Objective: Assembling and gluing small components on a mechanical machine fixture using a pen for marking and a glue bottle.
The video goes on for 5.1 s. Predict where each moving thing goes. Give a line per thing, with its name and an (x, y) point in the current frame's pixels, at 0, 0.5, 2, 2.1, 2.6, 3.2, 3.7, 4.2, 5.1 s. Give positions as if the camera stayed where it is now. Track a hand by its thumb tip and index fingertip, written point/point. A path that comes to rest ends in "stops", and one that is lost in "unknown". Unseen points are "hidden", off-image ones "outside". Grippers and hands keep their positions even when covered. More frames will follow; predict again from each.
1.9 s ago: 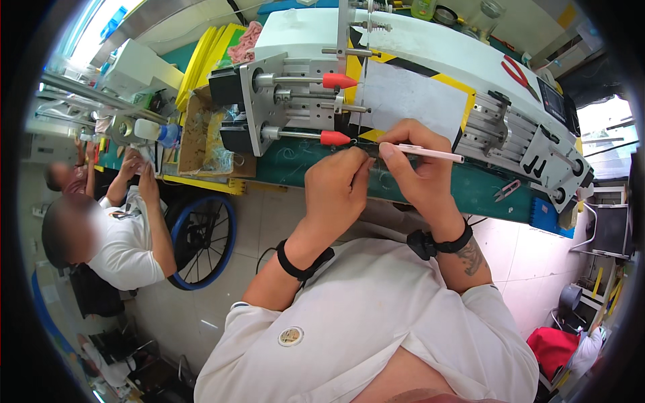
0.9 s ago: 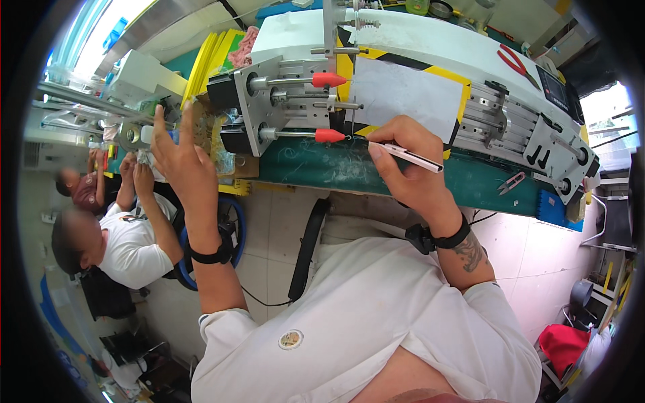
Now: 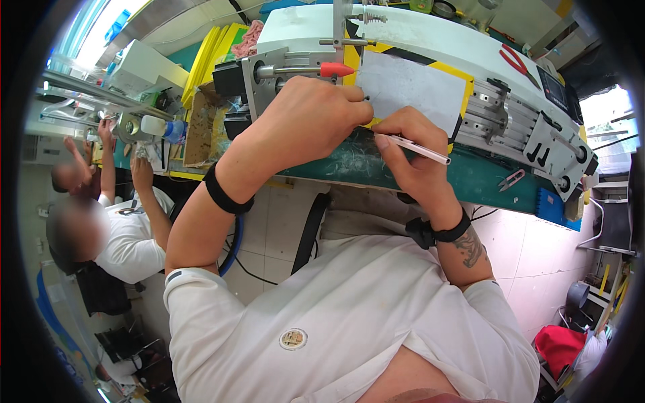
white pen-shaped tool: (415, 148) (424, 145) hidden hidden (463, 164) stops
small hook with thin clear line: hidden hidden hidden hidden hidden hidden (485, 180) (521, 218) (569, 232)
left hand: (349, 121)/(354, 119) (349, 121)/(360, 117) (502, 170)/(508, 169) (506, 173)/(511, 172) (488, 233)/(495, 236) (452, 248)/(464, 244) (479, 185)/(481, 181) (511, 218)/(522, 221) (511, 206)/(534, 206)
right hand: (378, 139)/(378, 133) (385, 133)/(387, 133) (464, 188)/(476, 174) (463, 185)/(476, 174) (501, 188)/(504, 180) (374, 202)/(377, 190) (485, 186)/(489, 178) (521, 225)/(526, 221) (569, 233)/(569, 234)

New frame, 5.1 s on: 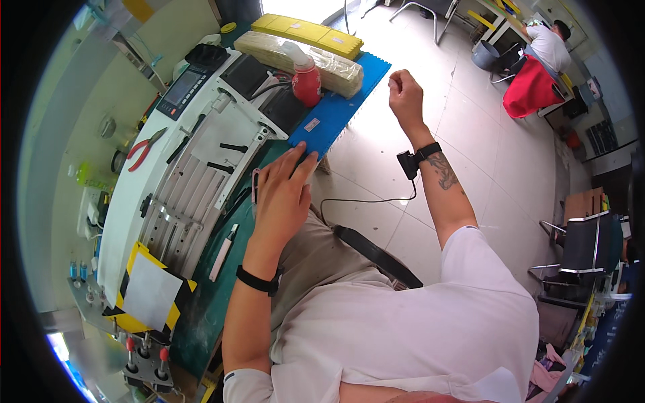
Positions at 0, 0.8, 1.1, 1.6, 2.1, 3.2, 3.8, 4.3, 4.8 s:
small hook with thin clear line: (391, 79) (354, 111) (247, 230) (248, 227) (249, 224) hidden (203, 276) (406, 88) (384, 78)
left hand: (302, 186)/(313, 154) (194, 231)/(194, 205) (153, 180)/(151, 175) (180, 150)/(176, 149) (199, 180)/(196, 185) (223, 386)/(210, 394) (214, 281)/(206, 285) (280, 217)/(285, 195) (305, 181)/(309, 150)
right hand: (392, 79)/(394, 79) (358, 121)/(352, 107) (266, 224)/(251, 221) (268, 226)/(254, 220) (269, 222)/(256, 216) (200, 352)/(199, 351) (209, 279)/(206, 272) (409, 85)/(410, 84) (388, 77)/(387, 77)

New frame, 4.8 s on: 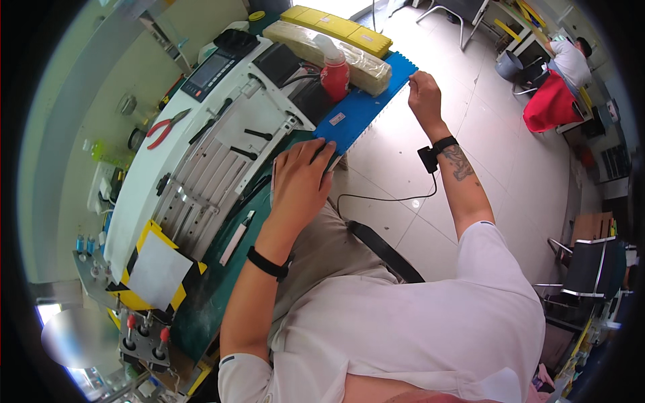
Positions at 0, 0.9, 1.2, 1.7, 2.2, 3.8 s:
blue notched rack board: (360, 107) (356, 129) (312, 220) hidden hidden hidden
left hand: (324, 173)/(331, 144) (335, 180)/(343, 154) (270, 264)/(270, 242) unknown
right hand: (412, 79)/(412, 79) (367, 80)/(369, 53) (376, 84)/(376, 55) unknown

